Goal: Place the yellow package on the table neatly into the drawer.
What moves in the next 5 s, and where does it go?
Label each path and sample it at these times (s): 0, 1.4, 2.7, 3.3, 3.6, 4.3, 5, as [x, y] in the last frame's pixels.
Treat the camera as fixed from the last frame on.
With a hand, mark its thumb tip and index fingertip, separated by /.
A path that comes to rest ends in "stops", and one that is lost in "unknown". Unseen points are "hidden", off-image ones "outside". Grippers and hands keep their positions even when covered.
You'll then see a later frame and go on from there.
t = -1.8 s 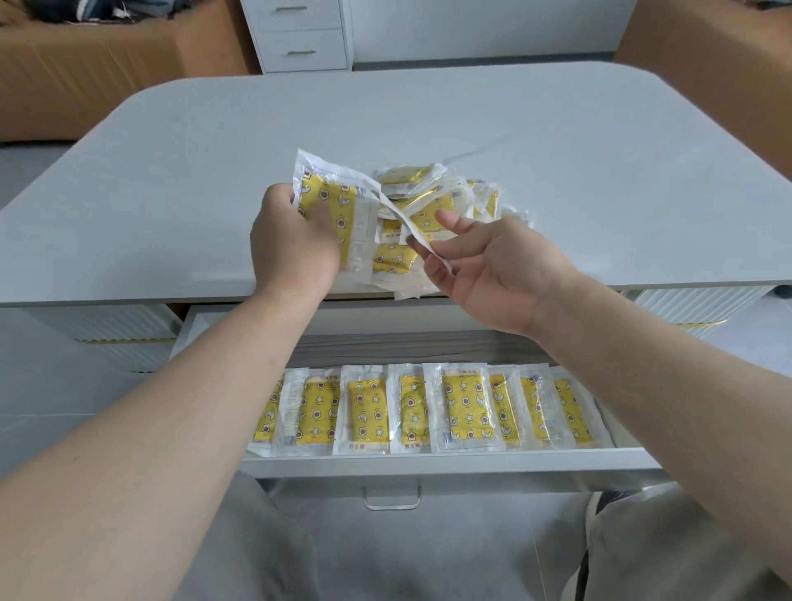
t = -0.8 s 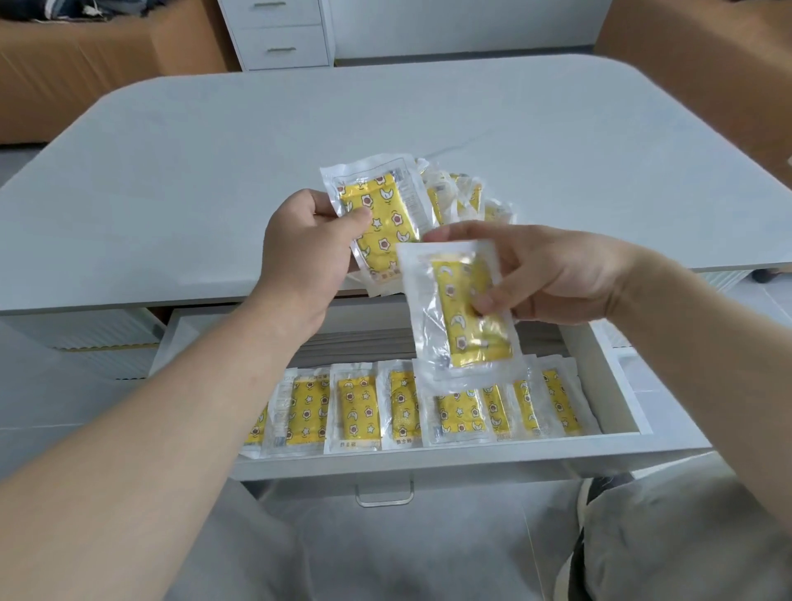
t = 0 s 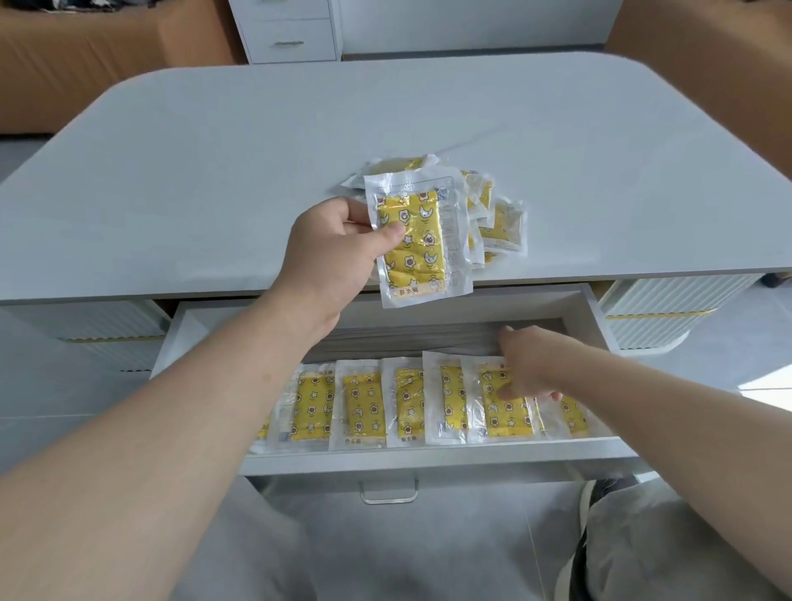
yellow packet in clear wrapper: [416, 239] [537, 403] stops
yellow packet in clear wrapper: hidden [453, 244] [453, 244] [454, 236] [476, 238] [457, 277] [470, 266]
yellow packet in clear wrapper: hidden [396, 243] [410, 250] [405, 248] [418, 257] [404, 250] [416, 238]
left hand: [399, 231]/[392, 223] [457, 300]/[452, 287] [415, 280]/[401, 248] [385, 263]/[387, 264] [389, 227]/[385, 230] [373, 223]/[367, 219] [394, 257]/[381, 198]
right hand: [497, 392]/[506, 333] [525, 396]/[548, 377] [473, 247]/[475, 270] [493, 235]/[481, 245] [511, 221]/[494, 234] [467, 265]/[467, 259] [464, 267]/[454, 234]

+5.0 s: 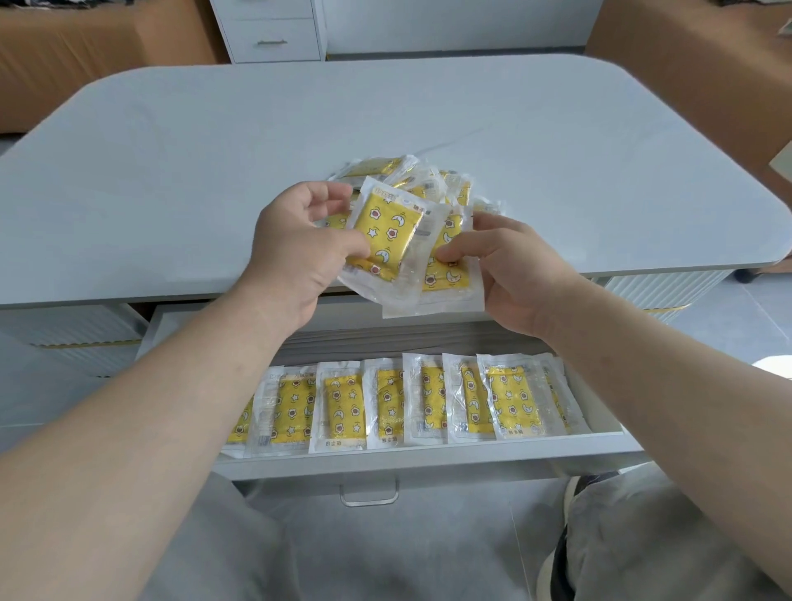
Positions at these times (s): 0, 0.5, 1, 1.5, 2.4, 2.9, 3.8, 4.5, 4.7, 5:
yellow packet in clear wrapper: [444, 265] [485, 324] [555, 398] [552, 402] [568, 408] hidden hidden hidden hidden hidden
yellow packet in clear wrapper: [389, 238] [394, 286] [432, 331] [425, 327] [511, 367] [535, 397] stops
left hand: [369, 257]/[355, 198] [405, 283]/[394, 257] [433, 325]/[427, 306] [421, 314]/[412, 291] [438, 322]/[425, 297] [427, 315]/[423, 301] [402, 292]/[389, 279] [394, 278]/[382, 270] [394, 292]/[383, 265] [388, 272]/[382, 265]
right hand: [439, 267]/[430, 234] [480, 318]/[459, 290] [540, 388]/[531, 358] [550, 368]/[540, 355] [499, 348]/[499, 339] [517, 393]/[520, 354] [499, 228]/[505, 266] [500, 232]/[498, 250] [505, 232]/[500, 240] [508, 245]/[503, 246]

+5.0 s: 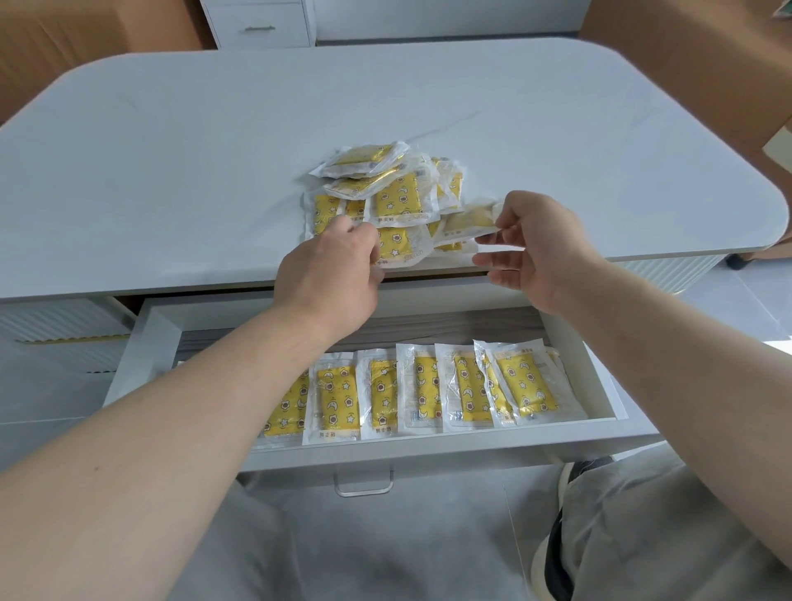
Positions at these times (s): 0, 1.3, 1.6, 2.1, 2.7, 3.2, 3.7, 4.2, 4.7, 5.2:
yellow packet in clear wrapper: [469, 221] [473, 201] [460, 196] [453, 213] [458, 234] [441, 239] [434, 244] [337, 296] [183, 394] [166, 417]
yellow packet in clear wrapper: [395, 244] [371, 203] [367, 213] [374, 212] [380, 221] [384, 231] [385, 247] [349, 315] [318, 375] [312, 376]
left hand: [380, 261]/[372, 253] [356, 172]/[339, 180] [368, 218]/[340, 192] [368, 235]/[341, 182] [377, 232]/[378, 204] [392, 242]/[377, 212] [394, 223]/[408, 225] [325, 276]/[318, 285] [170, 373]/[156, 373] [196, 385]/[169, 389]
right hand: [500, 232]/[495, 232] [477, 225]/[488, 201] [469, 237]/[478, 206] [444, 240]/[442, 206] [439, 248]/[433, 223] [427, 251]/[421, 233] [428, 235]/[417, 237] [366, 276]/[359, 292] [350, 368]/[329, 359] [342, 370]/[321, 361]

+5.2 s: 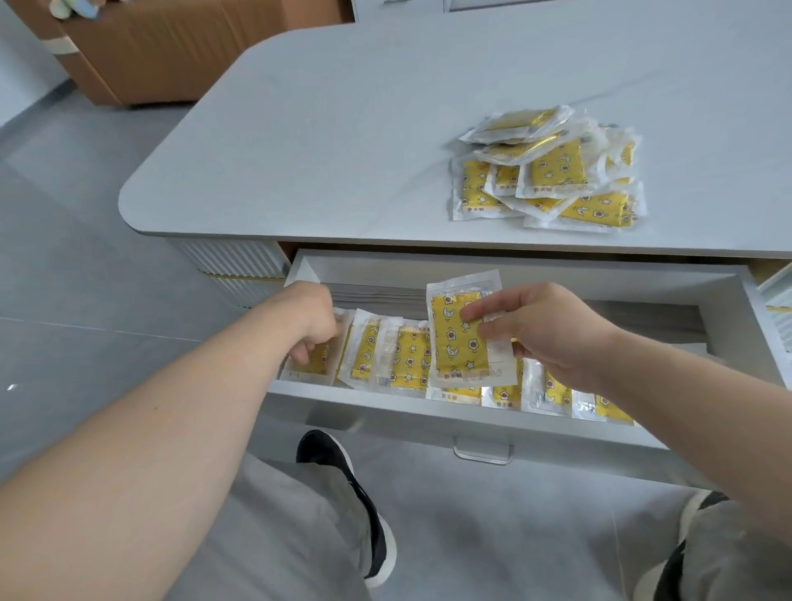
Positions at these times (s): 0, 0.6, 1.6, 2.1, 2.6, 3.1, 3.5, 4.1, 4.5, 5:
yellow packet in clear wrapper: [465, 333] [440, 335] [347, 350] hidden hidden hidden hidden [355, 350] stops
yellow packet in clear wrapper: [476, 187] [476, 187] [476, 187] [476, 187] [478, 206] [470, 214] [469, 224] [440, 294] [383, 344] [382, 354]
yellow packet in clear wrapper: [594, 208] [594, 208] [594, 208] [594, 208] [580, 226] [576, 224] [582, 247] [530, 285] [498, 324] [473, 325]
left hand: [337, 329]/[315, 329] [397, 314]/[390, 312] [387, 315]/[364, 296] [513, 250]/[487, 188] [479, 218]/[464, 230] [481, 229]/[443, 193] [479, 248]/[447, 201] [438, 284]/[433, 265] [382, 336]/[390, 328] [407, 344]/[400, 295]
right hand: [480, 336]/[462, 323] [471, 343]/[448, 326] [485, 309]/[465, 292] [570, 240]/[598, 215] [569, 241]/[598, 245] [586, 231]/[602, 233] [569, 250]/[597, 202] [525, 280]/[539, 256] [499, 328]/[517, 304] [490, 331]/[500, 312]

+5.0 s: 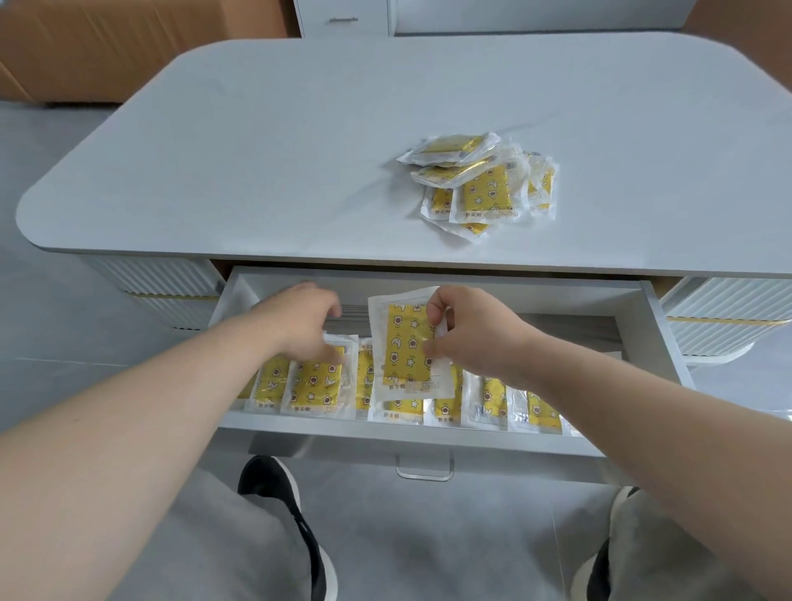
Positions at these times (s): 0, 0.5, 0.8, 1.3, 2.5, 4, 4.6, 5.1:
yellow packet in clear wrapper: [408, 344] [379, 363] [363, 382] stops
yellow packet in clear wrapper: [486, 191] [486, 191] [486, 191] [486, 191] [518, 222] [464, 289] [410, 386] [414, 382]
yellow packet in clear wrapper: [468, 228] [468, 228] [468, 228] [468, 228] [464, 240] [379, 255] [398, 267] [415, 278]
left hand: [347, 364]/[342, 314] [377, 358]/[376, 335] [362, 380]/[354, 344] [459, 248]/[437, 243] [445, 270]/[437, 256] [389, 268]/[370, 227] [391, 289]/[394, 264] [409, 293]/[414, 274]
right hand: [427, 349]/[435, 330] [418, 347]/[440, 345] [434, 322]/[459, 321] [506, 233]/[510, 222] [555, 239]/[574, 217] [477, 294]/[458, 285] [418, 381]/[456, 392] [426, 372]/[465, 391]

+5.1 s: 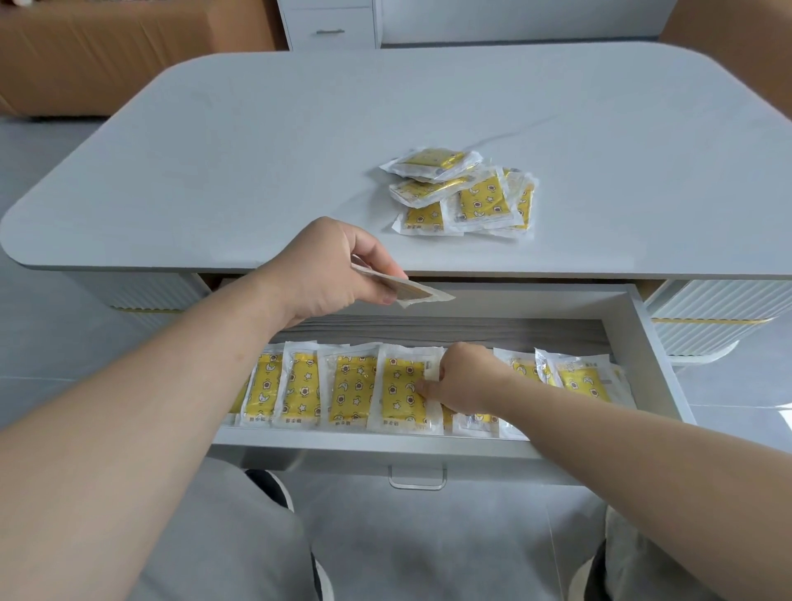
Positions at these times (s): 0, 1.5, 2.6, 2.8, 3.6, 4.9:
yellow packet in clear wrapper: [402, 288] [458, 394] stops
yellow packet in clear wrapper: [483, 198] [483, 198] [497, 238] [499, 250] [524, 286] [501, 385]
yellow packet in clear wrapper: [427, 190] [427, 190] [434, 190] [428, 199] [443, 241] [466, 241]
left hand: [396, 303]/[400, 284] [409, 233]/[422, 218] [424, 201]/[420, 197] [407, 189]/[392, 197] [424, 226]/[420, 237] [466, 250]/[464, 243]
right hand: [417, 380]/[455, 398] [469, 273]/[487, 292] [520, 247]/[556, 233] [513, 265]/[547, 238] [537, 283]/[534, 279] [504, 377]/[515, 347]

